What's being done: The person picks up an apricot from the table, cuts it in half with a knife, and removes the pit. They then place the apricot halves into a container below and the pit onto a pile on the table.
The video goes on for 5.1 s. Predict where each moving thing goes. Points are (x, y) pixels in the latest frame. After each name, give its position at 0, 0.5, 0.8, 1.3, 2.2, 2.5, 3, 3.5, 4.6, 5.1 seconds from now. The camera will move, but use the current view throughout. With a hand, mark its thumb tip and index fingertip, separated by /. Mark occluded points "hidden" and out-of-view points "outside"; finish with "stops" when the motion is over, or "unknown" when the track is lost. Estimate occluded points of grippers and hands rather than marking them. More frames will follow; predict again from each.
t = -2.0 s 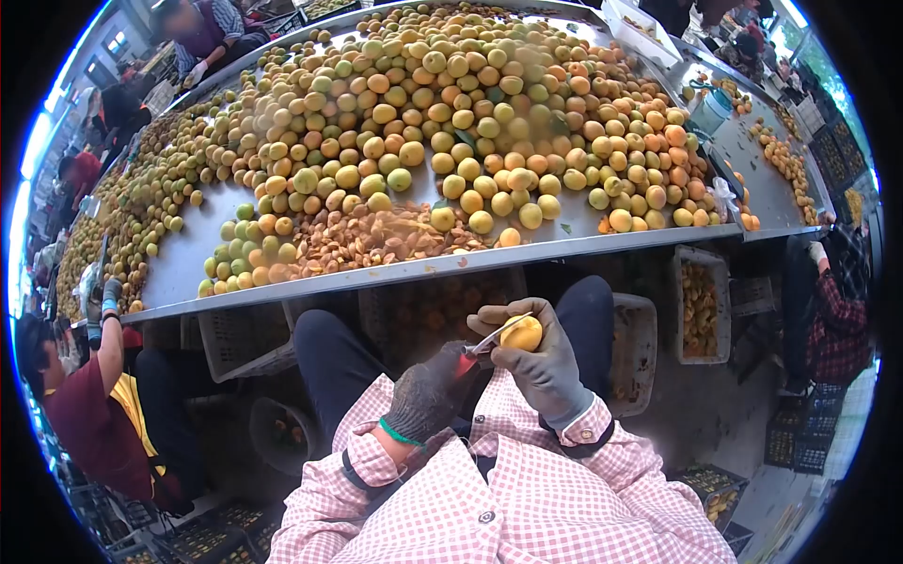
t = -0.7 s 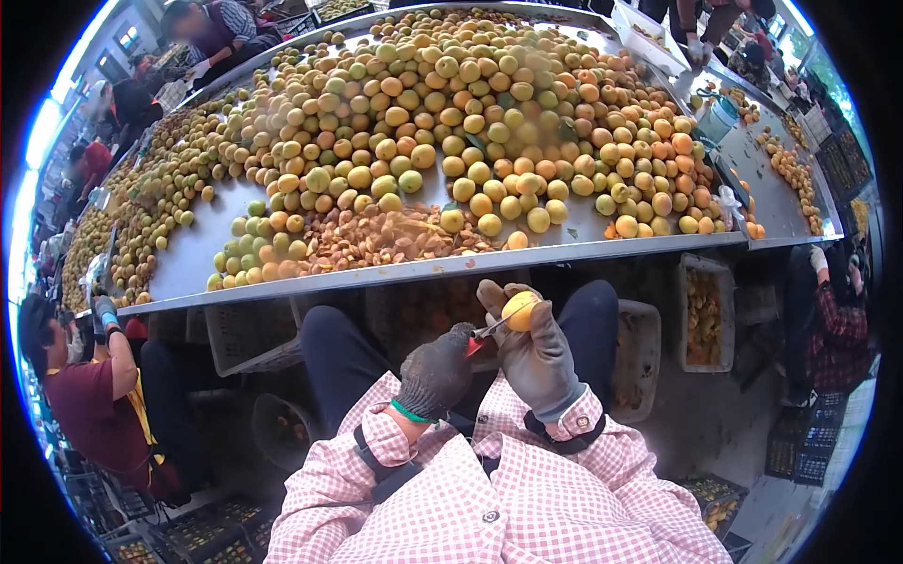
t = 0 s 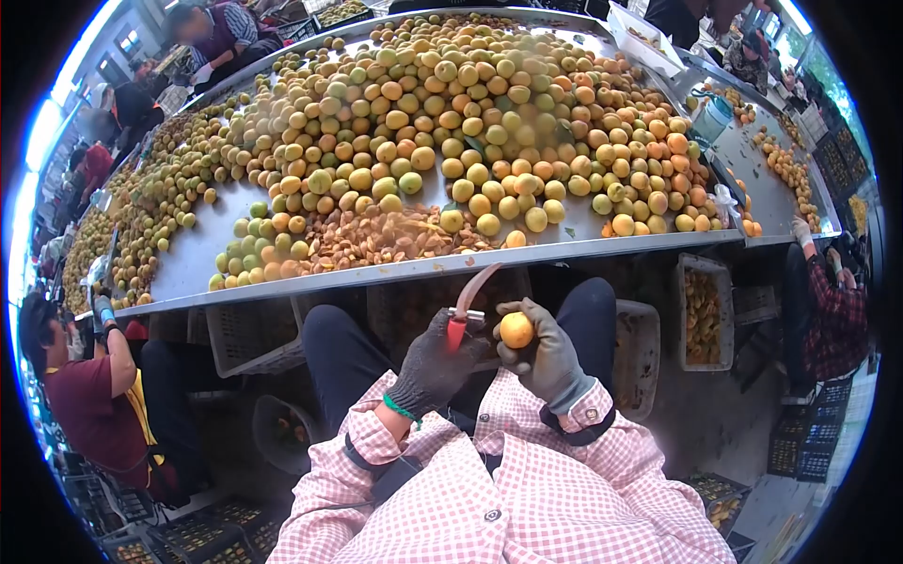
red-handled curved knife: (459, 319) (491, 320) (498, 337) (457, 298) (426, 290) (437, 297) (448, 295) (443, 302) (432, 313) (436, 318)
orange-yellow apricot: (516, 330) (503, 350) (501, 350) (483, 332) (498, 341) (480, 381) (490, 374) (486, 389) (489, 386) (493, 382)
left hand: (484, 347)/(471, 325) (518, 372)/(490, 303) (526, 375)/(511, 318) (501, 338)/(487, 306) (445, 295)/(450, 281) (471, 306)/(479, 289) (466, 299)/(470, 278) (464, 314)/(485, 302) (462, 311)/(475, 314) (465, 316)/(486, 319)
right hand: (534, 301)/(506, 312) (500, 343)/(492, 328) (495, 341)/(497, 323) (506, 295)/(495, 310) (500, 338)/(487, 329) (473, 376)/(456, 366) (466, 376)/(466, 361) (469, 379)/(454, 381) (473, 375)/(463, 370) (471, 398)/(474, 371)

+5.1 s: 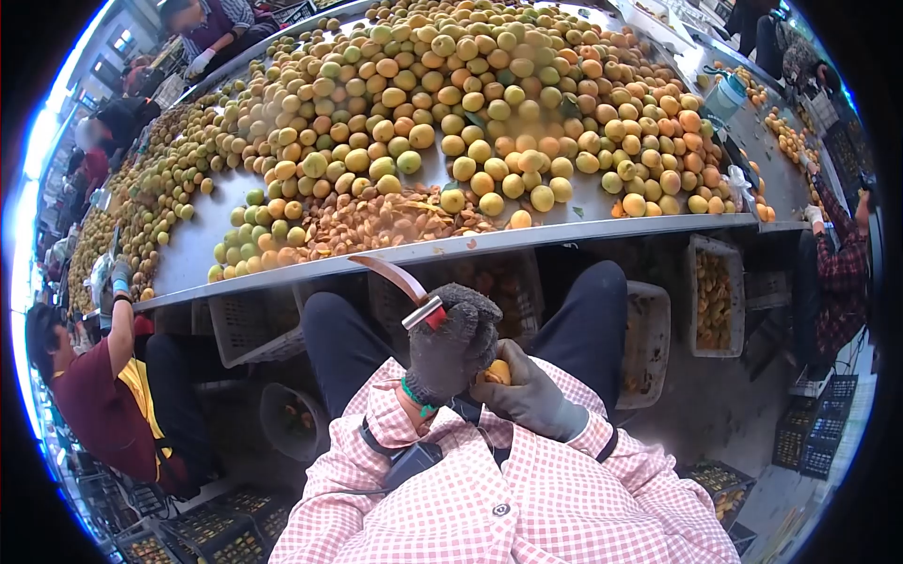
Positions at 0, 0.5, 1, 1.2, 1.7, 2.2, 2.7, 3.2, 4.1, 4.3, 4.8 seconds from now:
red-handled curved knife: (430, 310) (423, 304) (407, 297) (405, 286) (345, 311) (378, 299) (395, 293) (407, 300) (433, 309) (433, 308) (473, 310)
orange-yellow apricot: (495, 375) (487, 374) (486, 375) (485, 362) (466, 305) hidden hidden hidden hidden hidden hidden
yellow-green apricot: hidden hidden hidden hidden hidden hidden hidden (516, 200) (565, 242) (588, 216) (489, 297)
left hand: (461, 308)/(485, 310) (431, 298)/(468, 295) (428, 290)/(449, 298) (422, 275)/(447, 284) (344, 293)/(364, 302) (393, 289)/(400, 297) (415, 290)/(420, 298) (432, 298)/(435, 302) (453, 304)/(451, 308) (459, 305)/(456, 311) (491, 340)/(482, 312)
right hand: (471, 392)/(475, 363) (469, 391)/(468, 366) (463, 380)/(472, 356) (480, 357)/(474, 347) (483, 285)/(469, 289) (446, 165)/(447, 147) (474, 184)/(477, 174) (519, 170)/(506, 178) (584, 202)/(562, 194) (605, 182)/(585, 177) (484, 294)/(486, 276)

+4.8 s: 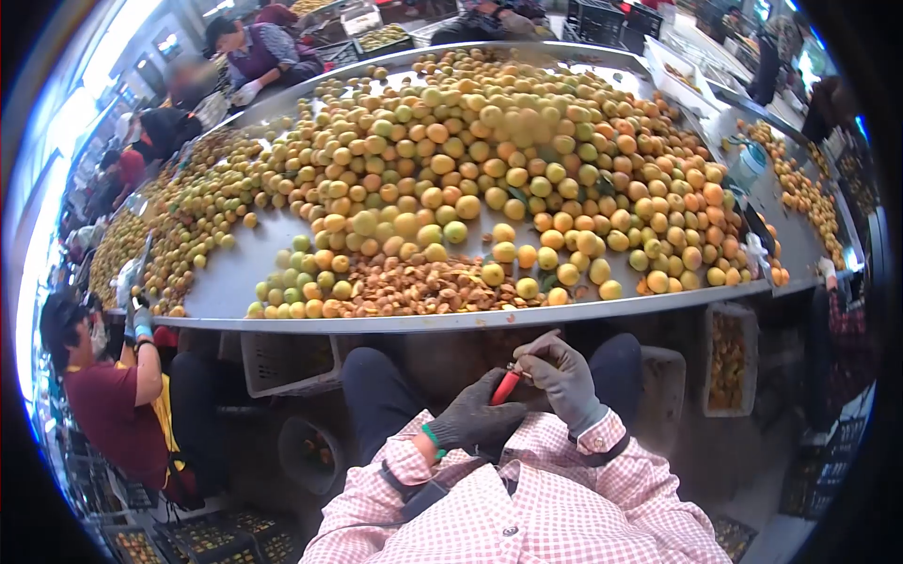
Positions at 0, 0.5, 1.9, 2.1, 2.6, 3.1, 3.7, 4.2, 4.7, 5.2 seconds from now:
red-handled curved knife: (509, 379) (511, 393) (468, 358) (482, 370) (506, 428) (507, 427) (489, 411) (475, 397) (507, 409) (510, 419)
yellow-green apricot: (526, 371) (547, 395) (552, 381) (573, 390) (559, 409) (560, 410) (544, 446) (574, 368) (567, 394) (554, 399)
left hand: (524, 406)/(517, 381) (524, 420)/(522, 407) (499, 380)/(495, 363) (504, 396)/(506, 366) (508, 441)/(516, 415) (521, 432)/(522, 409) (517, 449)/(526, 423) (501, 413)/(502, 402) (520, 423)/(520, 407) (524, 434)/(522, 413)
right hand: (523, 368)/(525, 352) (533, 422)/(530, 378) (536, 400)/(538, 368) (550, 409)/(554, 370) (536, 434)/(547, 399) (534, 432)/(552, 402) (512, 471)/(516, 451) (592, 373)/(576, 337) (539, 416)/(546, 370) (535, 418)/(543, 379)

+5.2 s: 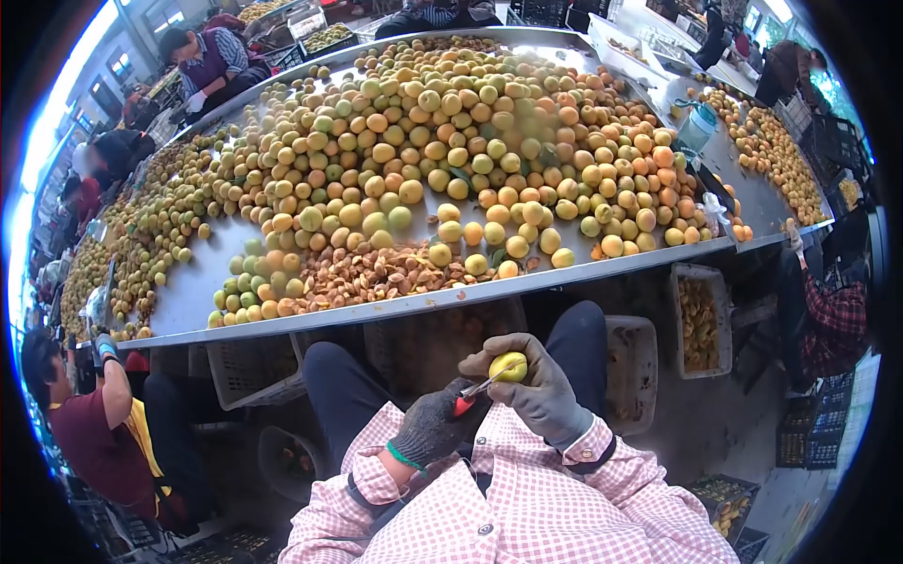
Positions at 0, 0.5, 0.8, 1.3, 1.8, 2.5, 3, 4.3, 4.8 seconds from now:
red-handled curved knife: (470, 396) (469, 386) (461, 377) (441, 384) (446, 368) (484, 378) (489, 410) (473, 369) (475, 400)
yellow-green apricot: (508, 368) (504, 358) (506, 352) (528, 336) (517, 351) (489, 385) (486, 390) (533, 356) (528, 380)
left hand: (487, 410)/(482, 389) (486, 395)/(482, 377) (493, 395)/(488, 366) (456, 377)/(461, 372) (478, 383)/(464, 341) (506, 413)/(496, 341) (491, 397)/(502, 339) (488, 385)/(485, 356) (482, 416)/(482, 389)
right hand: (491, 390)/(493, 348) (478, 381)/(485, 347) (500, 357)/(478, 340) (517, 336)/(513, 320) (533, 339)/(494, 347) (487, 364)/(481, 359) (479, 376)/(472, 363) (510, 370)/(525, 329) (499, 406)/(511, 367)

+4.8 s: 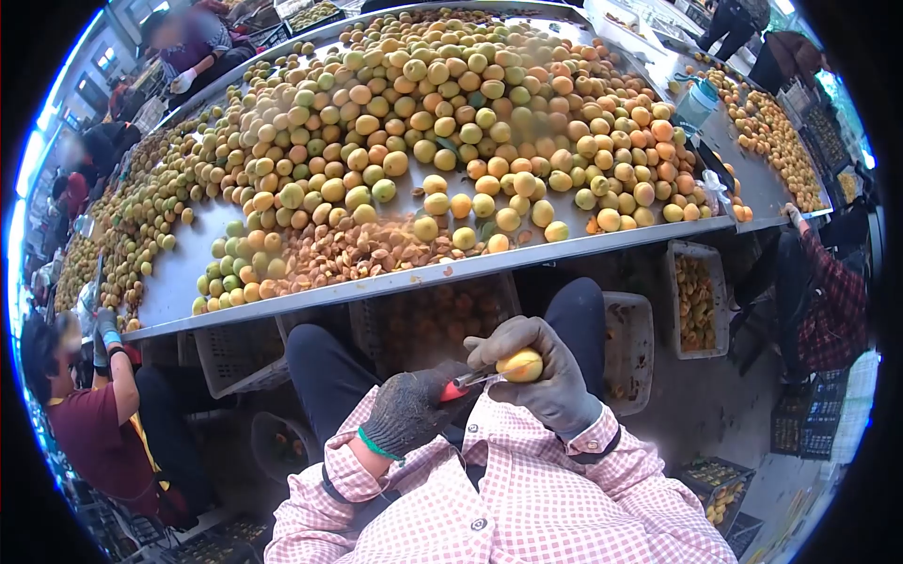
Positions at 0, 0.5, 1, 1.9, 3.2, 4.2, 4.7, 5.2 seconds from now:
red-handled curved knife: (463, 385) (466, 381) (426, 358) (466, 363) (469, 359) (418, 237) (407, 243) (407, 243)
yellow-green apricot: (519, 365) (515, 375) (545, 303) (506, 341) (495, 345) (514, 284) (488, 349) (494, 388)
left hand: (470, 402)/(471, 373) (467, 388)/(472, 370) (459, 374)/(462, 364) (459, 373)/(464, 356) (474, 372)/(459, 359) (441, 261)/(410, 204) (485, 364)/(470, 322) (488, 403)/(471, 370)
right hand: (488, 394)/(501, 352) (479, 405)/(495, 358) (570, 296)/(546, 275) (513, 353)/(505, 314) (478, 360)/(484, 326) (531, 255)/(505, 271) (482, 320)/(468, 314) (475, 378)/(479, 363)

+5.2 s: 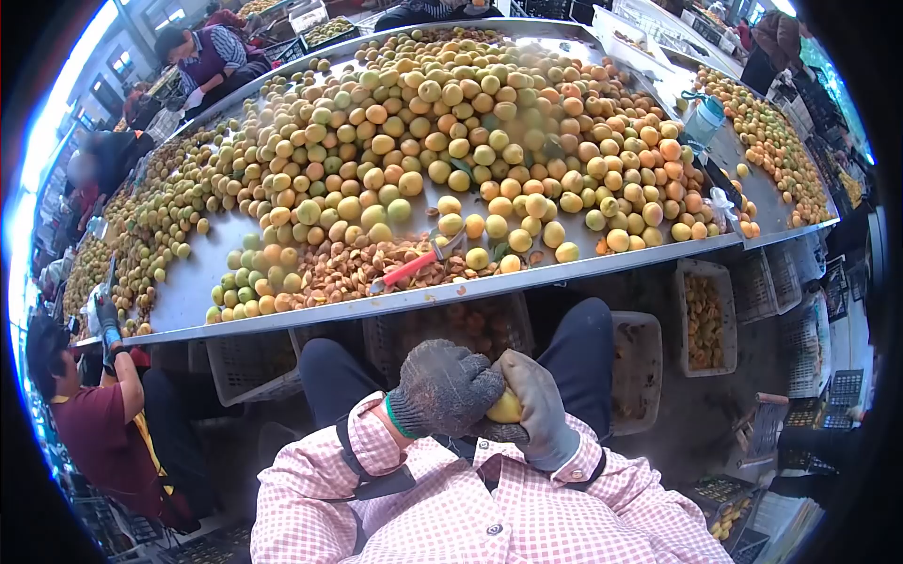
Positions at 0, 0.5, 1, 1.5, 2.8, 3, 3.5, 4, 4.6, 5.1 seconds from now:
red-handled curved knife: (422, 262) (422, 262) (422, 262) (422, 262) (420, 320) (441, 334) (408, 349) (387, 357) (387, 371) (412, 375)
yellow-green apricot: (504, 403) (504, 376) (474, 358) (504, 325) (466, 390) (475, 395) (486, 397) (474, 407) (478, 412) (479, 413)
left hand: (498, 418)/(483, 386) (491, 362)/(495, 369) (471, 342)/(473, 351) (494, 338)/(481, 334) (462, 349)/(473, 332) (481, 360)/(487, 342) (463, 361)/(466, 342) (411, 350)/(430, 344) (416, 355)/(431, 353) (426, 384)/(454, 367)
right hand: (486, 394)/(490, 380) (490, 379)/(505, 351) (476, 372)/(465, 341) (511, 307)/(486, 298) (468, 361)/(440, 372) (472, 366)/(453, 371) (474, 395)/(469, 382) (455, 415)/(461, 395) (456, 417)/(466, 398) (460, 414)/(460, 403)

